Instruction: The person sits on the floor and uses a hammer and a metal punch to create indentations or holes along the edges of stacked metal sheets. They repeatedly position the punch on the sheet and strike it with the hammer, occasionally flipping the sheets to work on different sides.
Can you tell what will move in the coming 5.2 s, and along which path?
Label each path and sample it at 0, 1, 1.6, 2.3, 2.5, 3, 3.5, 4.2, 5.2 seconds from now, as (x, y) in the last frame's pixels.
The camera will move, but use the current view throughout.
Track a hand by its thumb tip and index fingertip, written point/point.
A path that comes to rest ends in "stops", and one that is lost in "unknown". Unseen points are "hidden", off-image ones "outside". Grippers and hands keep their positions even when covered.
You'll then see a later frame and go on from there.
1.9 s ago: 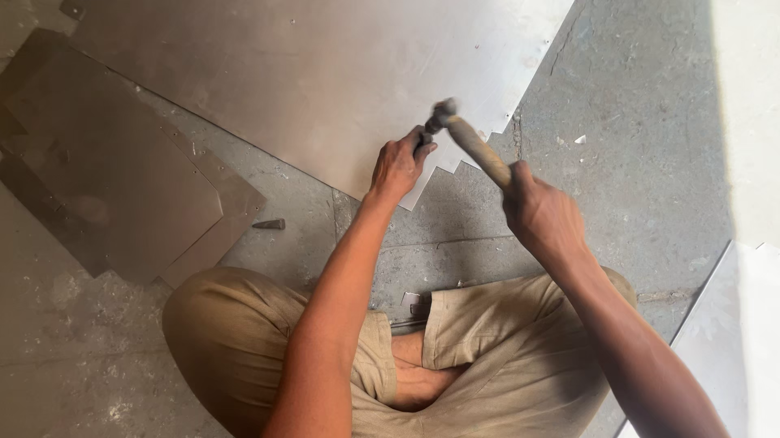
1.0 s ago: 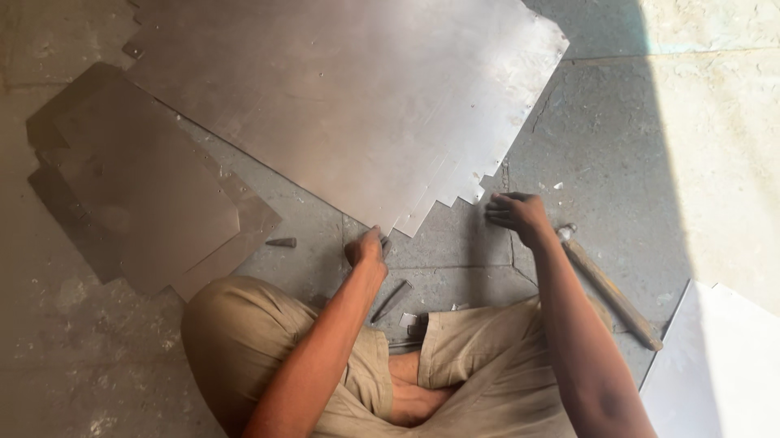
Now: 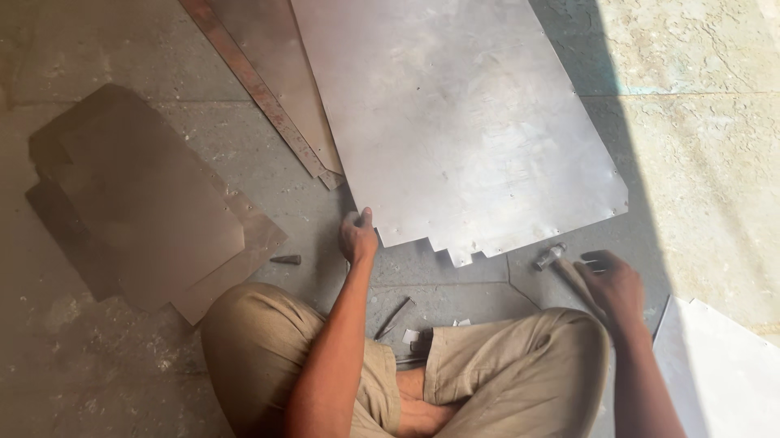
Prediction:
ball-peen hammer with wooden handle: (583, 290) (575, 316) (373, 177) (329, 191) (346, 185) (387, 176) (458, 201) (430, 204) (402, 215)
large notched metal sheet: (451, 103) (458, 131) (417, 113) stops
left hand: (368, 208)/(363, 218) (380, 218)/(371, 233) (465, 270)/(442, 228) (479, 272)/(455, 235) (477, 280)/(453, 243) (477, 278)/(452, 234) (431, 274)/(412, 269) (364, 218)/(304, 192) (366, 220)/(308, 195)
right hand: (576, 265)/(587, 258) (574, 312)/(582, 300) (404, 186)/(368, 182) (361, 209)/(318, 215) (392, 201)/(341, 200) (432, 191)/(389, 181) (467, 220)/(475, 203) (441, 229)/(456, 230) (423, 245)/(436, 235)

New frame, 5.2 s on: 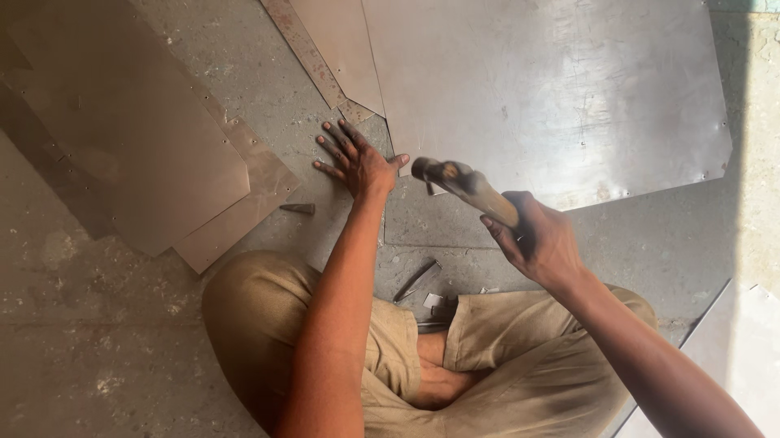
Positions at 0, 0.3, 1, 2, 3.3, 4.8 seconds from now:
ball-peen hammer with wooden handle: (487, 202) (494, 198) (498, 204) (494, 189) (500, 215) (620, 290)
left hand: (407, 160)/(338, 122) (409, 158)/(338, 120) (409, 157)/(338, 120) (414, 158)/(342, 121) (414, 156)/(344, 117) (463, 195)/(450, 200)
right hand: (488, 219)/(504, 206) (495, 215)/(517, 214) (494, 216)/(515, 216) (486, 200)/(508, 202) (496, 220)/(514, 223) (612, 299)/(625, 296)

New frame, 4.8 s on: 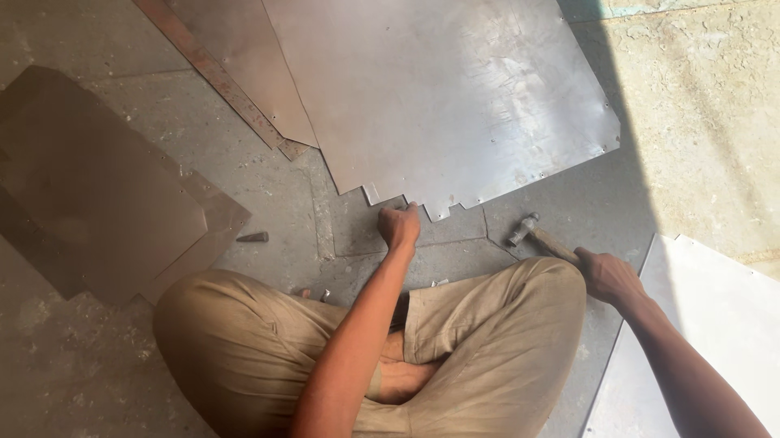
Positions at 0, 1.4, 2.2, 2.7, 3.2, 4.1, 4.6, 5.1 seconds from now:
ball-peen hammer with wooden handle: (568, 257) (486, 209) (521, 207) (577, 245) (605, 292) (605, 292) (597, 278) (457, 187)
large notched metal sheet: (439, 73) (449, 97) (449, 97) (440, 66) (427, 49) outside (309, 70) (274, 103)
left hand: (413, 202)/(404, 210) (415, 198)/(390, 197) (414, 196)/(392, 201) (402, 189)/(397, 196) (361, 153)/(363, 176) (401, 10)/(391, 27) (372, 196)/(375, 186) (367, 186)/(327, 140)
right hand: (568, 268)/(580, 263) (491, 209)/(495, 209) (519, 206)/(522, 204) (566, 253)/(587, 248) (568, 208)/(591, 152) (444, 214)/(448, 177) (590, 284)/(603, 270) (461, 199)/(470, 189)

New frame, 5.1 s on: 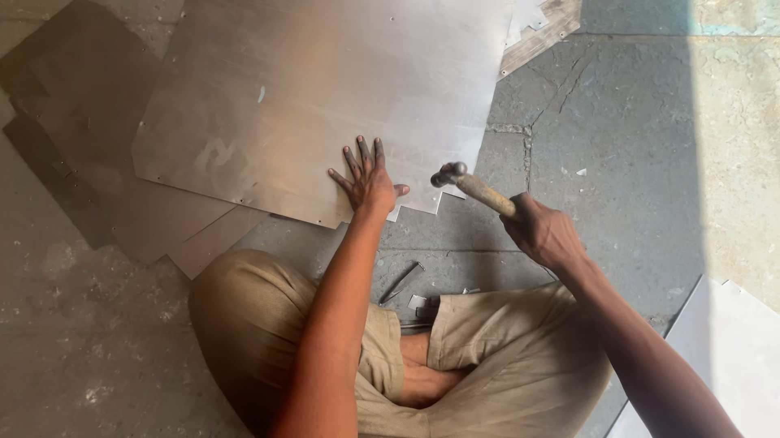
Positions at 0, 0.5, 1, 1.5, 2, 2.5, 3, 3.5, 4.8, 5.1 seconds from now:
ball-peen hammer with wooden handle: (506, 208) (507, 214) (511, 227) (512, 228) (463, 210) (560, 242) (574, 255) stops
large notched metal sheet: (329, 85) (329, 85) (329, 85) (329, 85) (329, 85) (329, 85) (329, 85) (359, 69) (346, 79) (346, 79)
slim metal punch: (416, 325) (416, 325) (416, 325) (416, 325) (416, 325) (416, 325) (416, 325) (416, 325) (416, 325) (425, 280)
left hand: (407, 189)/(374, 135) (414, 189)/(381, 135) (416, 189)/(384, 135) (414, 191)/(386, 138) (392, 204)/(386, 141) (395, 200)/(387, 151) (402, 224)/(397, 233) (369, 208)/(376, 222) (413, 288)/(401, 285) (419, 301)/(418, 305)
right hand: (507, 220)/(519, 211) (507, 226)/(515, 216) (510, 235)/(516, 225) (513, 238)/(520, 227) (462, 223)/(456, 189) (547, 250)/(560, 242) (426, 288)/(437, 275) (454, 200)/(460, 197) (504, 190)/(512, 179) (540, 228)/(547, 212)

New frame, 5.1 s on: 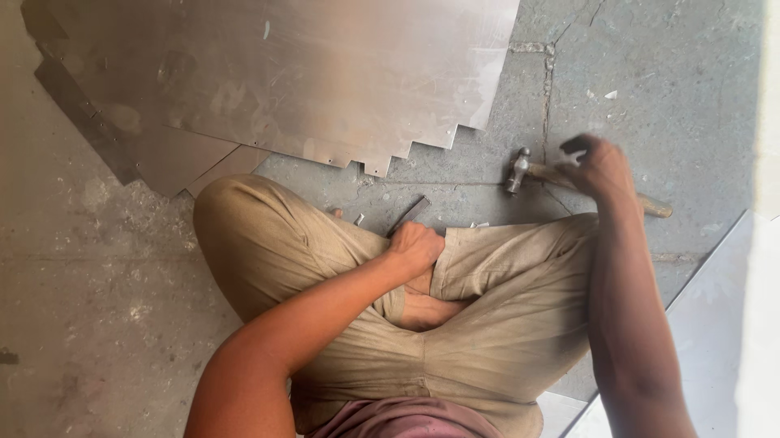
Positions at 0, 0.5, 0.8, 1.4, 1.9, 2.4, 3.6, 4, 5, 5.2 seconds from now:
ball-peen hammer with wooden handle: (585, 186) (590, 175) (638, 97) (566, 114) (513, 160) (533, 161) (512, 172) (475, 265) (471, 272) (471, 272)
large notched metal sheet: (335, 49) (335, 49) (335, 49) (335, 49) (335, 49) (335, 49) (335, 49) (335, 49) (382, 36) (374, 40)
slim metal punch: (422, 211) (428, 117) (450, 105) (443, 111) (448, 119) (452, 129) (449, 119) (454, 122) (413, 76) (413, 90)
left hand: (426, 247)/(426, 251) (438, 138)/(429, 113) (459, 121)/(450, 115) (456, 122)/(449, 119) (457, 131)/(455, 121) (460, 137)/(459, 125) (455, 134)/(451, 123) (458, 134)/(453, 132) (415, 94)/(413, 89) (419, 102)/(415, 106)
right hand: (555, 167)/(563, 150) (551, 177)/(559, 160) (601, 119)/(641, 102) (540, 154)/(551, 156) (514, 192)/(534, 187) (515, 203)/(532, 186) (507, 209)/(527, 206) (470, 245)/(484, 261) (509, 132)/(505, 146) (510, 134)/(505, 149)

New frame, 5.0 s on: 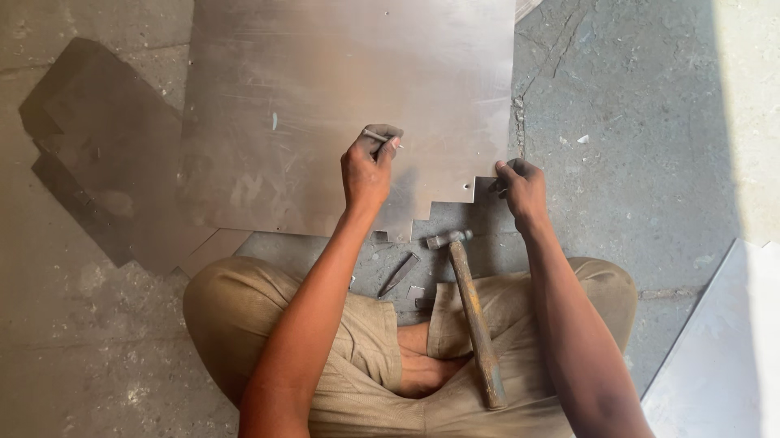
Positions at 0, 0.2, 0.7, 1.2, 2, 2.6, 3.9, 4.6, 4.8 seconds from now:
ball-peen hammer with wooden handle: (472, 316) (472, 316) (472, 316) (497, 255) (476, 216) (461, 229) (414, 371) stops
large notched metal sheet: (347, 97) (342, 99) (307, 81) (307, 81) (307, 81) (307, 81) (433, 12) (198, 26) (290, 61)
slim metal punch: (381, 139) (389, 147) (421, 162) (426, 162) (434, 161) (432, 166) (415, 126) (372, 267) hidden
left hand: (395, 138)/(393, 134) (401, 145)/(398, 147) (430, 166)/(425, 168) (433, 166)/(429, 164) (438, 167)/(437, 157) (439, 164)/(434, 161) (422, 133)/(412, 122) (363, 253)/(372, 248) (337, 249)/(347, 244)
right hand: (501, 162)/(498, 177) (503, 163)/(499, 178) (505, 173)/(514, 178) (479, 255)/(501, 247) (486, 233)/(505, 227) (464, 251)/(491, 251) outside (463, 70)/(460, 69) (464, 181)/(457, 166)

